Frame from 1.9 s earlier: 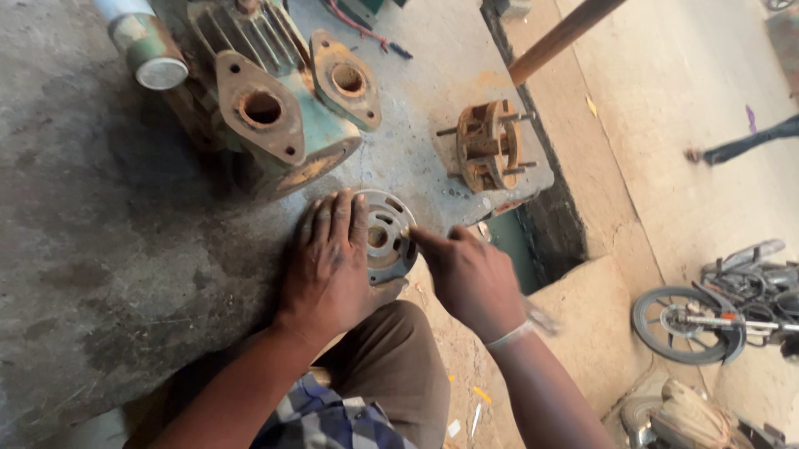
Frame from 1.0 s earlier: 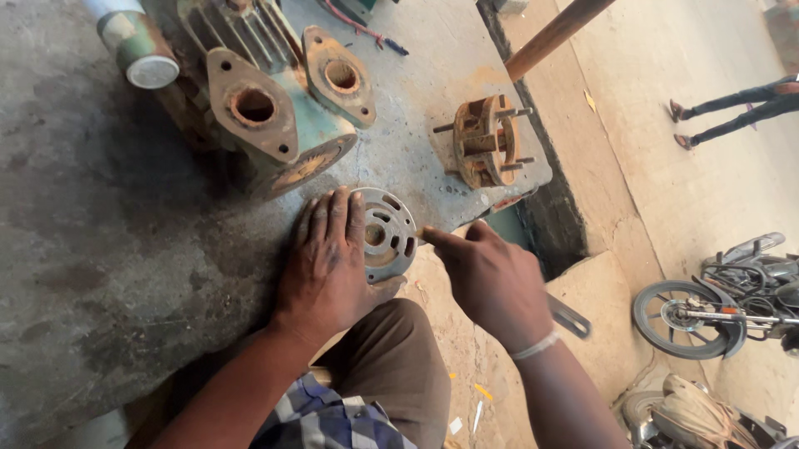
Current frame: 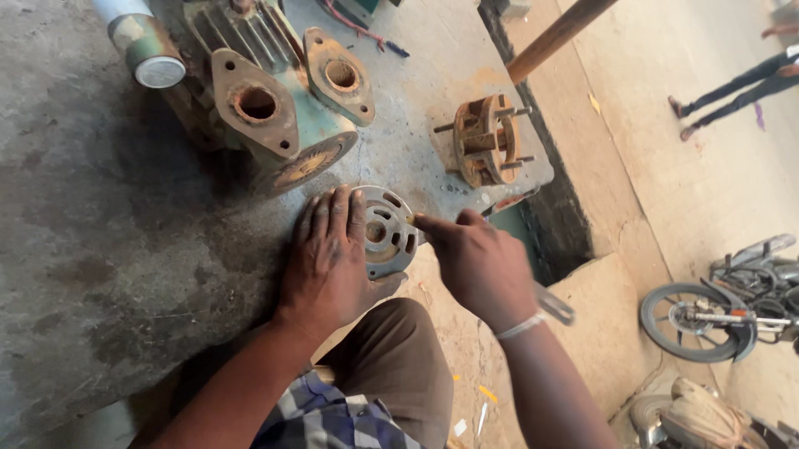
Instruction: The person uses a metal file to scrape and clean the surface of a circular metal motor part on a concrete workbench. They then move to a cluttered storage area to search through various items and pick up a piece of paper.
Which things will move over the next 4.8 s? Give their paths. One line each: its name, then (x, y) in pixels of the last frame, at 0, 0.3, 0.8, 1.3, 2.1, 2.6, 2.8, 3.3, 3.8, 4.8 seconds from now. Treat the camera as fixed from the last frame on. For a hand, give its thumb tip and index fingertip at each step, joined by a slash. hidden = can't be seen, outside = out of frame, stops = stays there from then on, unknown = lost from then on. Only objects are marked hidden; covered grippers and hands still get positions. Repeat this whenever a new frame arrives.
round slotted metal plate: (377, 232) (376, 229) (377, 232) (376, 229) (376, 230) (380, 225) (380, 214) (380, 221) (384, 232) (384, 228)
flat metal file with yellow tip: (494, 271) (506, 280) (495, 264) (498, 261) (487, 254) (478, 291) (469, 337) (459, 330) (494, 302) (474, 274)
left hand: (401, 273)/(351, 186) (397, 277)/(352, 185) (397, 272)/(352, 187) (399, 274)/(354, 184) (401, 274)/(351, 179) (405, 284)/(352, 185) (413, 284)/(354, 185) (404, 277)/(363, 181) (388, 286)/(383, 188) (395, 276)/(372, 180)
right hand: (429, 239)/(416, 223) (437, 248)/(420, 228) (430, 238)/(412, 218) (433, 241)/(415, 227) (417, 231)/(403, 207) (461, 285)/(464, 264) (454, 328)/(458, 313) (444, 321)/(449, 309) (461, 286)/(459, 263) (400, 259)/(383, 234)

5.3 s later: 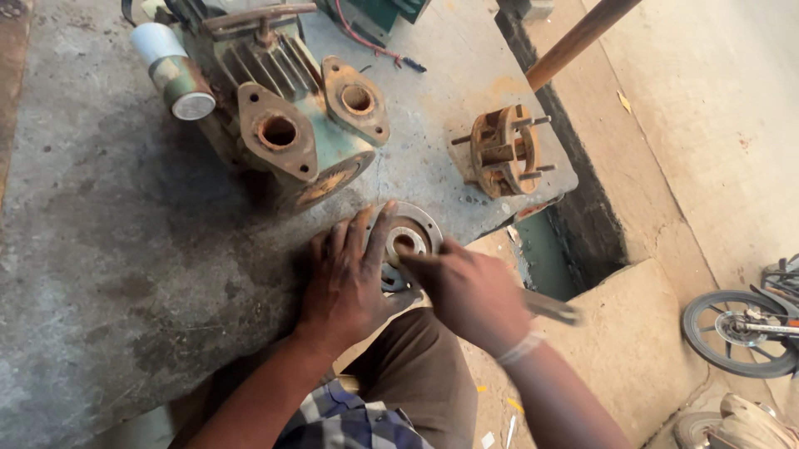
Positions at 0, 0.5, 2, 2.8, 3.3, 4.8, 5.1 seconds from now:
round slotted metal plate: (402, 244) (404, 245) (398, 252) (209, 282) stops
flat metal file with yellow tip: (492, 288) (490, 280) (515, 312) (517, 336) (519, 317) (448, 294) (476, 282)
pale green pump motor with rusty flanges: (281, 105) (281, 105) (281, 105) (289, 105) (369, 187) stops
left hand: (410, 291)/(388, 201) (419, 299)/(392, 203) (404, 308)/(396, 222) (325, 171)/(313, 117) (440, 228)/(419, 209) (443, 170)/(416, 127) (437, 168)/(417, 124)
right hand: (428, 276)/(405, 253) (437, 262)/(428, 245) (497, 308)/(503, 283) (507, 336)/(515, 314) (509, 320)/(518, 299) (444, 270)/(453, 229) (469, 279)/(473, 250)

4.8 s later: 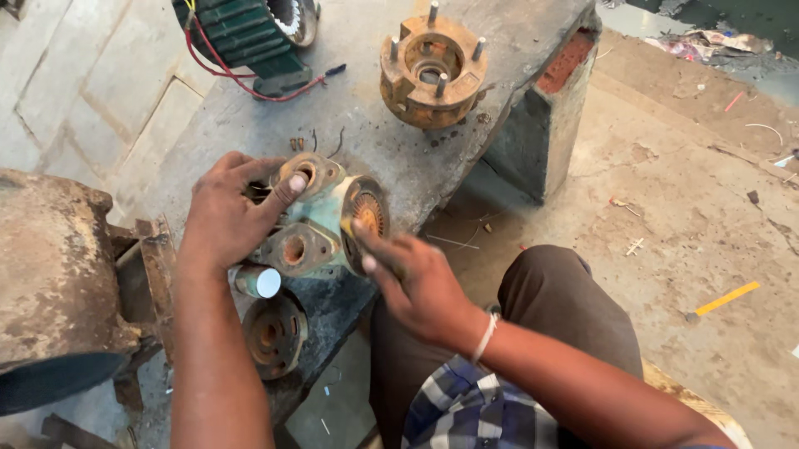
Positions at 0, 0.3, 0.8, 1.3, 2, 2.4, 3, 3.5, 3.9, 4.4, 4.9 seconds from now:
flat metal file with yellow tip: (393, 264) (453, 225) (409, 297) (420, 314) (404, 319) (436, 316) (435, 295) (420, 282) (412, 280) (422, 329) (473, 315)
pale green pump motor with rusty flanges: (303, 222) (302, 218) (300, 221) (302, 218) (307, 213) (293, 211) (288, 215) (286, 216) (273, 220) (292, 214) (232, 253)
left hand: (303, 179)/(280, 158) (300, 181)/(280, 156) (302, 181)/(281, 156) (302, 179)/(280, 154) (306, 180)/(282, 155) (204, 164)/(210, 147) (208, 164)/(196, 149) (195, 164)/(202, 158) (180, 164)/(187, 160) (210, 174)/(222, 164) (143, 260)/(120, 253)
right hand: (372, 248)/(363, 208) (439, 229)/(434, 197) (398, 296)/(384, 268) (404, 303)/(396, 269) (384, 310)/(380, 280) (417, 314)/(412, 283) (414, 278)/(409, 249) (402, 269)/(393, 240) (400, 273)/(396, 242) (396, 282)/(396, 252) (468, 329)/(459, 276)

